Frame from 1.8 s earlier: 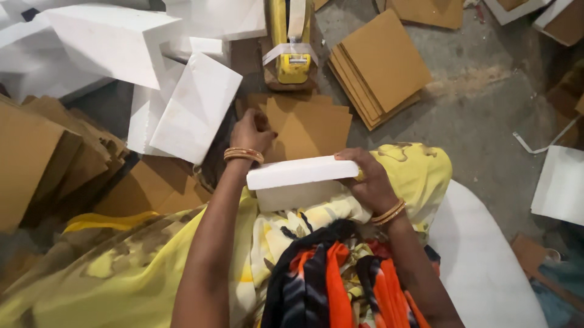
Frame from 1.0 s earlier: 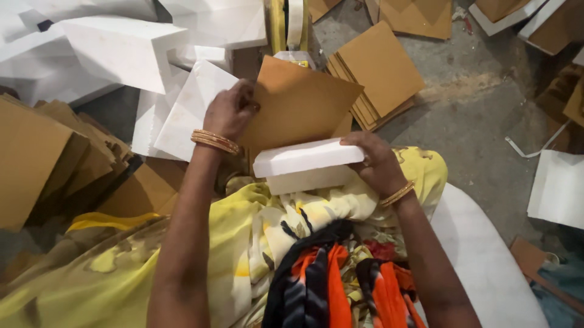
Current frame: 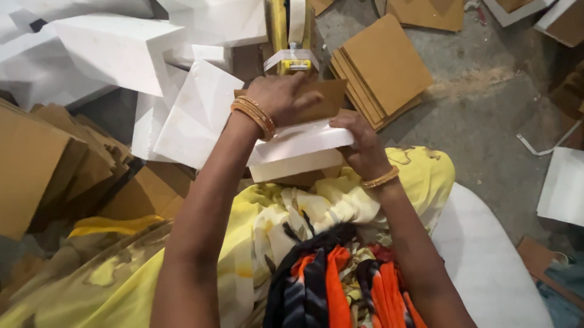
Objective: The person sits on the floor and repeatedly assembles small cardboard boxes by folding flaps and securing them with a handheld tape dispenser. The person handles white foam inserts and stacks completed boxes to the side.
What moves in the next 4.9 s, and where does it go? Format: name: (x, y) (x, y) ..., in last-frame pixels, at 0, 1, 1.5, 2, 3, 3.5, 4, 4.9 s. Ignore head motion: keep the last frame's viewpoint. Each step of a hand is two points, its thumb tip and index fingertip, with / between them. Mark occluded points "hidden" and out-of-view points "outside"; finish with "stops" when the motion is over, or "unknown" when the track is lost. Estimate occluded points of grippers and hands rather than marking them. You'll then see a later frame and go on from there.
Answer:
white L-shaped foam piece: (299, 150) (304, 136) (309, 136) (307, 133) (308, 130) (309, 130) (308, 129) (298, 117)
brown cardboard sheet: (386, 64) (386, 64) (386, 64) (386, 64) (390, 62) (387, 67) (382, 63) (296, 152)
left hand: (312, 108)/(302, 88) (286, 136)/(265, 95) (288, 137)/(281, 114) (294, 135)/(285, 105) (298, 130)/(290, 111) (299, 131)/(291, 111) (298, 130)/(289, 110) (301, 124)/(285, 108)
right hand: (331, 143)/(333, 123) (323, 135)/(337, 103) (319, 134)/(330, 109) (326, 115)/(322, 105) (389, 93)/(403, 67) (398, 82)/(421, 54) (397, 72)/(427, 49) (314, 132)/(308, 125)

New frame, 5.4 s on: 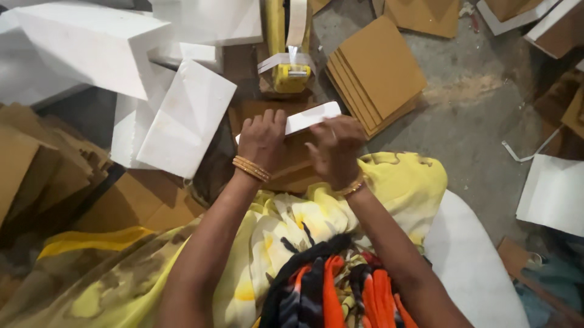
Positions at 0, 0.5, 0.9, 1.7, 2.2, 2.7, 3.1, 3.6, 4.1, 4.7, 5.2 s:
white L-shaped foam piece: (292, 124) (290, 128) (292, 128) (287, 126) (280, 126) (281, 123) (280, 118) (280, 118) (279, 119) (285, 134) (289, 133)
left hand: (280, 130)/(278, 123) (273, 142)/(276, 117) (274, 149)/(231, 112) (259, 138)/(256, 119) (280, 126)/(283, 110) (280, 121)/(282, 110) (281, 128)/(282, 109) (278, 122)/(282, 106) (276, 126)/(282, 107) (286, 130)/(291, 116) (288, 132)/(295, 122)
right hand: (314, 142)/(325, 125) (332, 134)/(326, 107) (317, 139)/(323, 114) (313, 135)/(323, 113) (331, 118)/(322, 97) (311, 92)/(311, 92) (311, 132)/(309, 131) (322, 126)/(333, 116) (312, 102)/(317, 65) (316, 115)/(321, 77) (333, 134)/(334, 111)

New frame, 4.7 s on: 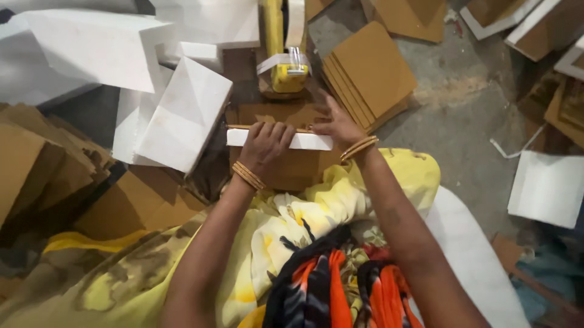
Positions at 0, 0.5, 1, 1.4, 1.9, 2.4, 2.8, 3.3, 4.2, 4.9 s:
white L-shaped foam piece: (283, 140) (286, 140) (285, 139) (308, 136) (303, 131) (327, 124) (327, 122) (324, 123) (325, 141) (327, 141)
brown cardboard sheet: (288, 166) (293, 167) (292, 165) (306, 161) (305, 158) (327, 150) (329, 148) (314, 150) (316, 166) (318, 166)
left hand: (284, 137)/(288, 124) (286, 139)/(292, 130) (284, 142)/(290, 129) (267, 142)/(273, 124) (270, 138)/(276, 120) (287, 138)/(289, 117) (302, 137)/(289, 117) (293, 139)/(287, 118) (285, 156)/(283, 136) (281, 158)/(281, 129)
right hand: (311, 124)/(315, 89) (328, 141)/(328, 120) (312, 144)/(314, 136) (339, 142)/(335, 131) (301, 73)/(299, 75) (300, 150)/(296, 143) (300, 148)/(296, 142) (308, 118)/(315, 91) (294, 127)/(301, 110) (304, 121)/(307, 110)

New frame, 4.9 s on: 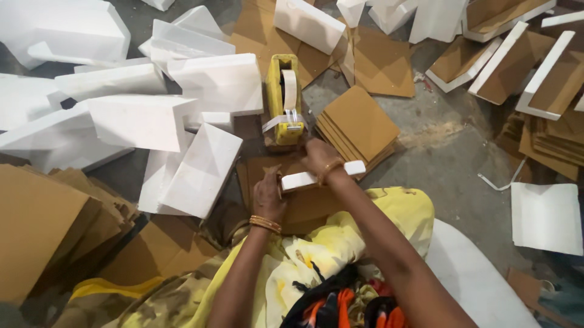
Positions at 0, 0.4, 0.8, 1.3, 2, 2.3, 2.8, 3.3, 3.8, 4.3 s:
white L-shaped foam piece: (321, 176) (324, 177) (324, 176) (330, 178) (282, 169) (282, 174) (274, 172) (274, 171) (269, 165) (270, 165)
brown cardboard sheet: (315, 199) (314, 200) (314, 199) (316, 200) (293, 191) (293, 194) (286, 193) (285, 192) stops
left hand: (281, 194)/(279, 167) (289, 197)/(281, 157) (300, 193)/(284, 157) (295, 189)/(278, 158) (283, 173)/(285, 156) (286, 174)/(285, 157) (274, 176)/(276, 161) (274, 174)/(274, 163) (272, 169)/(272, 161) (270, 170)/(273, 157)
right hand: (299, 160)/(301, 151) (318, 192)/(306, 171) (318, 193)/(308, 165) (330, 187)/(326, 168) (301, 219)/(298, 213) (316, 188)/(320, 176) (311, 178)/(303, 158) (291, 119)/(290, 123) (303, 178)/(301, 175) (309, 171)/(310, 151)

